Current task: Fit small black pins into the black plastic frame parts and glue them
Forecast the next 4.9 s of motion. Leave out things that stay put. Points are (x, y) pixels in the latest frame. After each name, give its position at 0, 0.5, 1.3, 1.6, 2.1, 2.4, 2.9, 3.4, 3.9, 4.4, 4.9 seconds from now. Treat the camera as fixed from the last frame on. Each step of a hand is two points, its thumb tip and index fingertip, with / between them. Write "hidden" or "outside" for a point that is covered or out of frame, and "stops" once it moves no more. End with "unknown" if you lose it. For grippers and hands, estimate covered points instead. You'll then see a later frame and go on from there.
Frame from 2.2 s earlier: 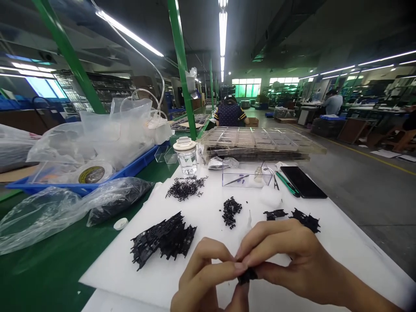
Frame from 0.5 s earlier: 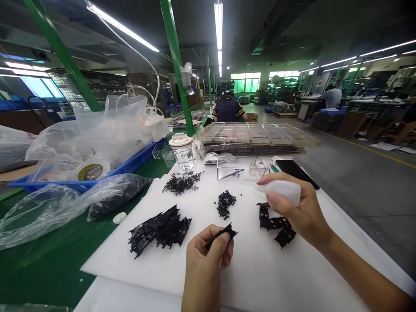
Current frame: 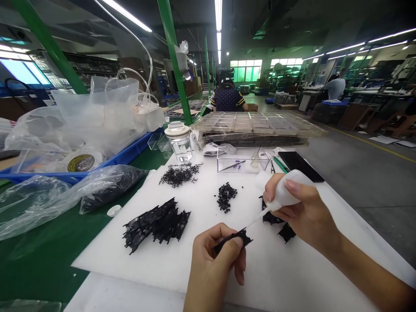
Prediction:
black plastic frame part: (234, 241) (235, 241) (236, 242) (237, 242) (235, 241) (235, 241) (225, 230) (221, 231) (219, 231) (220, 233) (222, 230)
white glue squeeze bottle: (291, 189) (293, 189) (290, 191) (293, 190) (290, 194) (294, 195) (261, 188) (248, 214) stops
thin metal applicator rod: (256, 155) (256, 155) (256, 155) (256, 155) (256, 155) (256, 155) (256, 155) (256, 155) (256, 155) (256, 150) (263, 146)
left hand: (241, 235)/(240, 253) (242, 237)/(241, 255) (244, 237)/(241, 255) (244, 237)/(240, 254) (244, 237)/(241, 255) (243, 236)/(241, 253) (230, 226)/(232, 241) (227, 225)/(229, 239) (225, 224)/(225, 240) (226, 225)/(226, 242) (228, 223)/(229, 236)
right hand: (281, 181)/(272, 202) (282, 181)/(276, 205) (277, 184)/(272, 209) (280, 183)/(275, 209) (276, 188)/(274, 214) (283, 187)/(278, 213) (252, 192)/(254, 184) (244, 222)/(234, 206) (272, 154)/(271, 153) (257, 146)/(260, 148) (278, 134)/(276, 137)

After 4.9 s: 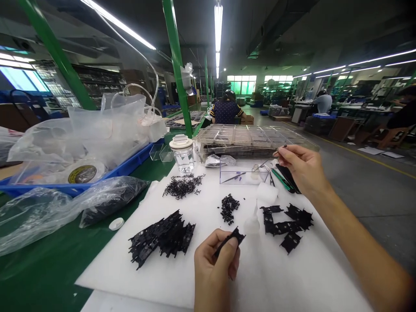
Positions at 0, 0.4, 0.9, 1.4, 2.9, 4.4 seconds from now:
black plastic frame part: (231, 241) (231, 241) (231, 241) (231, 241) (231, 233) (231, 230)
thin metal applicator rod: (265, 161) (253, 202) (252, 203) (250, 205) (259, 165) (258, 170)
left hand: (236, 235)/(237, 248) (237, 235)/(238, 248) (236, 235)/(237, 249) (236, 235)/(237, 248) (235, 229)/(236, 231) (237, 232)/(233, 223)
right hand: (277, 151)/(275, 153) (255, 186)/(257, 187) (254, 190)/(255, 190) (251, 193)/(253, 194) (265, 158)/(265, 159) (267, 169)/(259, 168)

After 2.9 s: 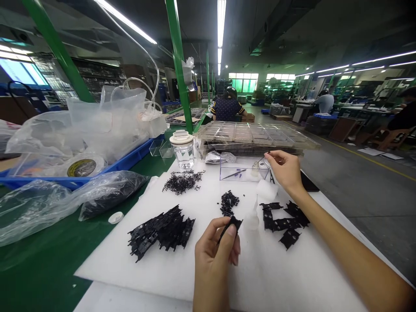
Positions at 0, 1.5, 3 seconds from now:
black plastic frame part: (230, 228) (230, 225) (204, 227)
left hand: (234, 223)/(235, 226) (236, 226)/(232, 218) (215, 232)/(210, 221)
right hand: (266, 154)/(265, 156) (267, 165)/(260, 164) (262, 167)/(255, 167)

